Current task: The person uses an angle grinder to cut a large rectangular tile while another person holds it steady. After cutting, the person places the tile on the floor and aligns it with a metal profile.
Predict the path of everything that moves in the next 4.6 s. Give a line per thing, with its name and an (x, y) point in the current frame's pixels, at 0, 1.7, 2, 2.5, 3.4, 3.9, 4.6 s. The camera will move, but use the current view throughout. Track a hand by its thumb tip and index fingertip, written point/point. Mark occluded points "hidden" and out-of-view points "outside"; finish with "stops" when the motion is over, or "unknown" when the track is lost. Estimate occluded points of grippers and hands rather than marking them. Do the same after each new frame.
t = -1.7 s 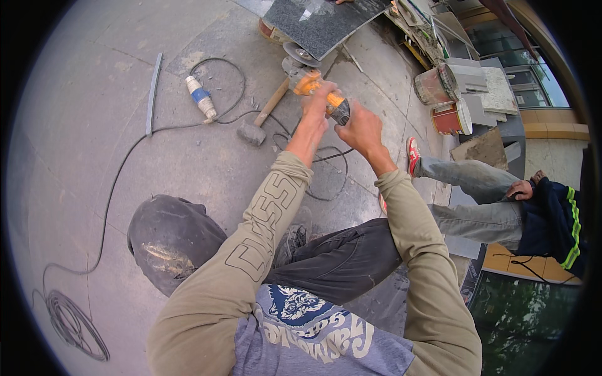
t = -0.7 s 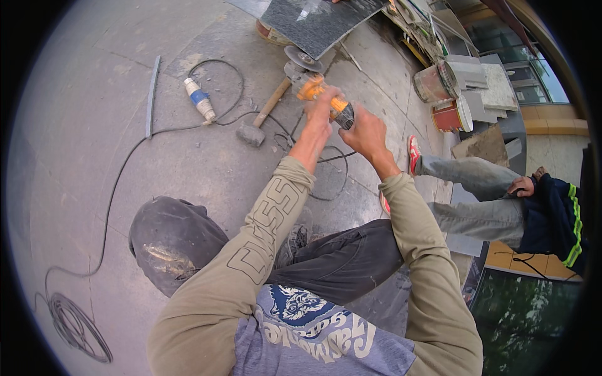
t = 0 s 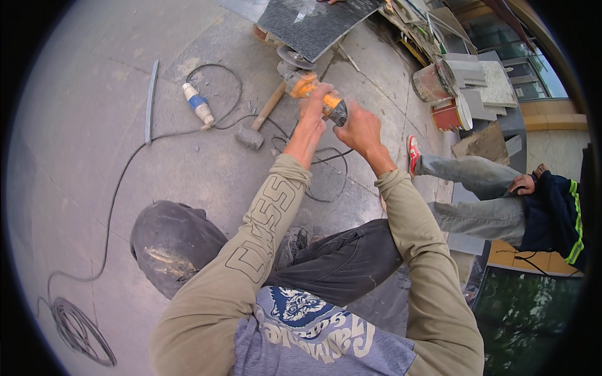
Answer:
orange angle grinder: (307, 86) (338, 117) (329, 137) (340, 166) (407, 242) (431, 227) (436, 193)
left hand: (329, 86)/(325, 87) (358, 122)/(354, 121) (341, 148)/(335, 147) (352, 180)/(343, 174) (417, 260)/(405, 255) (439, 245)/(428, 241) (447, 207)/(438, 206)
right hand: (341, 126)/(346, 108) (363, 161)/(370, 146) (326, 182)/(334, 173) (326, 200)/(336, 196) (402, 277)/(402, 271) (432, 257)/(428, 259) (444, 188)/(436, 213)

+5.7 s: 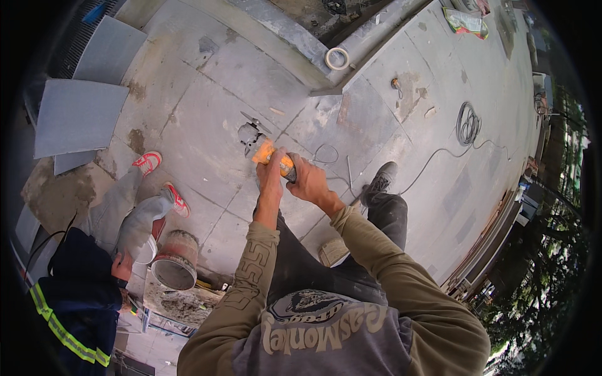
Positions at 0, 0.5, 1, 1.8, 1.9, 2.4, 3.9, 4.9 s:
orange angle grinder: (265, 152) (290, 148) (306, 134) (317, 120) (322, 119) (324, 117) stops
left hand: (281, 150)/(280, 148) (304, 153)/(299, 152) (315, 144)/(311, 142) (321, 129)/(323, 124) (326, 128)/(328, 123) (328, 125)/(331, 117) (331, 124)/(333, 118) (333, 124)/(335, 121)
right hand: (292, 185)/(291, 157) (297, 186)/(307, 161) (297, 166)/(313, 156) (308, 143)/(326, 131) (311, 141)/(330, 130) (313, 139)/(331, 128) stops

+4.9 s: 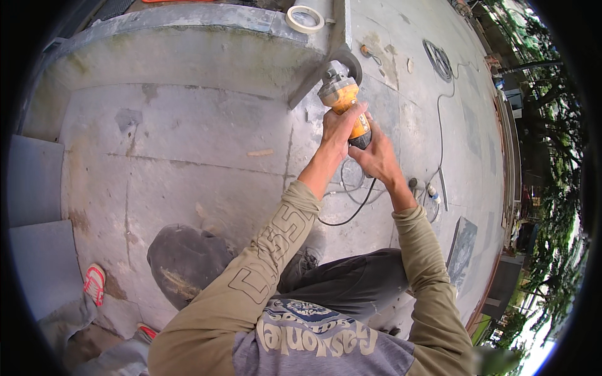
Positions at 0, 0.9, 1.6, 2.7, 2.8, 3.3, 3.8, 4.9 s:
orange angle grinder: (345, 100) (342, 101) (330, 111) (338, 106) (331, 110) (312, 121) (304, 124) (307, 124)
left hand: (364, 106)/(360, 104) (360, 107)/(355, 107) (345, 113)/(341, 113) (353, 111)/(347, 109) (346, 115)/(343, 114) (325, 124)/(322, 126) (314, 123)/(310, 127) (312, 120)/(309, 127)
right hand: (351, 147)/(365, 114) (346, 149)/(360, 118) (338, 152)/(348, 133) (336, 148)/(351, 131) (333, 150)/(347, 133) (319, 158)/(330, 139) (310, 158)/(323, 136) (315, 157)/(326, 142)

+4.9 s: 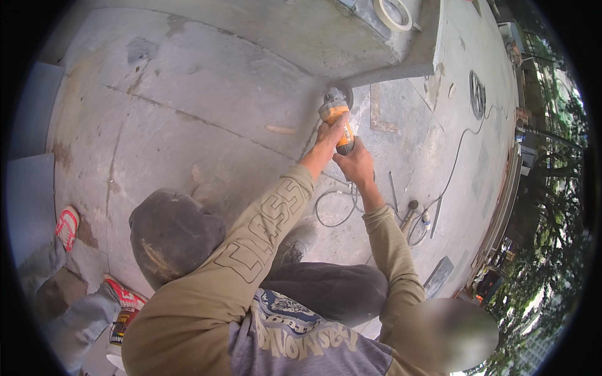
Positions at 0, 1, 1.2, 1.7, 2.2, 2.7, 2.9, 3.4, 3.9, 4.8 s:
orange angle grinder: (338, 116) (369, 114) (377, 134) (353, 138) (336, 116) (343, 117) (348, 110) (395, 159) (362, 150) (341, 110)
left hand: (346, 114)/(337, 117) (381, 120)/(373, 118) (385, 147)/(364, 132) (364, 150)/(344, 146) (345, 123)/(338, 124) (354, 126)/(343, 124) (358, 123)/(348, 119) (396, 179)/(381, 162) (368, 155)/(355, 160) (347, 118)/(344, 120)
right hand: (335, 154)/(350, 141) (353, 156)/(370, 144) (356, 170)/(370, 158) (344, 178)/(355, 168) (336, 152)/(351, 146) (341, 150)/(354, 147) (344, 147)/(359, 142) (373, 192)/(377, 183) (355, 188)/(362, 179) (339, 148)/(352, 142)

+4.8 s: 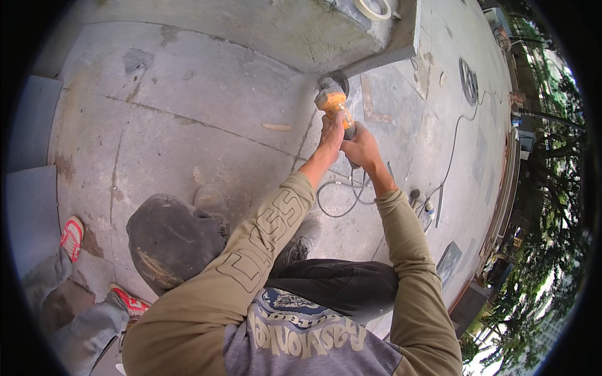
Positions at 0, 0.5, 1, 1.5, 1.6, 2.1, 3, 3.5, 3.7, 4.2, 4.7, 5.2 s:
orange angle grinder: (336, 103) (371, 107) (337, 109) (350, 138) (369, 148) (434, 177) (331, 135) (321, 103) (324, 101) (369, 134) (394, 203) (414, 212)
left hand: (342, 110)/(340, 114) (377, 111)/(366, 107) (350, 114)/(339, 118) (362, 152)/(357, 150) (377, 162)/(374, 158) (353, 153)/(347, 162) (345, 138)/(342, 139) (326, 114)/(338, 117) (328, 112)/(340, 115) (367, 148)/(363, 145) (358, 196)/(354, 196) (347, 218)/(358, 192)
right hand: (337, 140)/(349, 134) (363, 142)/(376, 126) (334, 142)/(350, 135) (346, 179)/(353, 168) (354, 189)/(358, 179) (404, 189)/(407, 187) (337, 173)/(351, 156) (330, 146)/(339, 138) (332, 145)/(342, 136) (354, 180)/(368, 160) (332, 216)/(334, 210) (355, 205)/(355, 201)

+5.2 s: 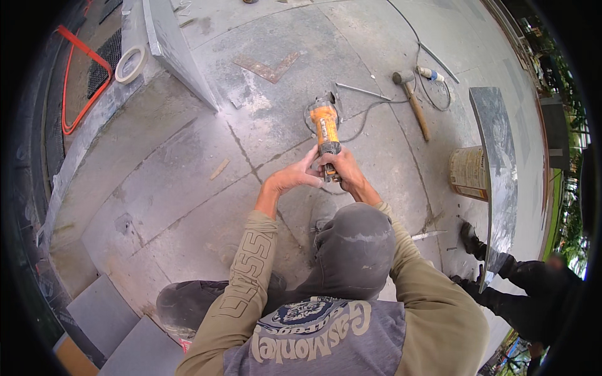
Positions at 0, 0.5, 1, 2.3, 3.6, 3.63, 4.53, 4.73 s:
orange angle grinder: (326, 129) (321, 106) (326, 71) (331, 48) stops
small gray tile shard: (124, 224) (124, 224) (124, 224) (124, 224) (130, 244) (133, 238) (218, 314) (280, 348)
left hand: (320, 180)/(317, 143) (331, 163)/(313, 129) (303, 176)/(295, 162) (250, 172)/(249, 168) (139, 238)/(137, 237) (141, 239)/(140, 238) (127, 203)/(123, 184) (169, 235)/(171, 210)
right hand: (319, 160)/(317, 156) (319, 138)/(317, 136) (326, 96)/(331, 99) (335, 71)/(341, 69) (353, 132)/(350, 123) (347, 130)/(342, 122) (253, 135)/(246, 129) (283, 145)/(280, 135)

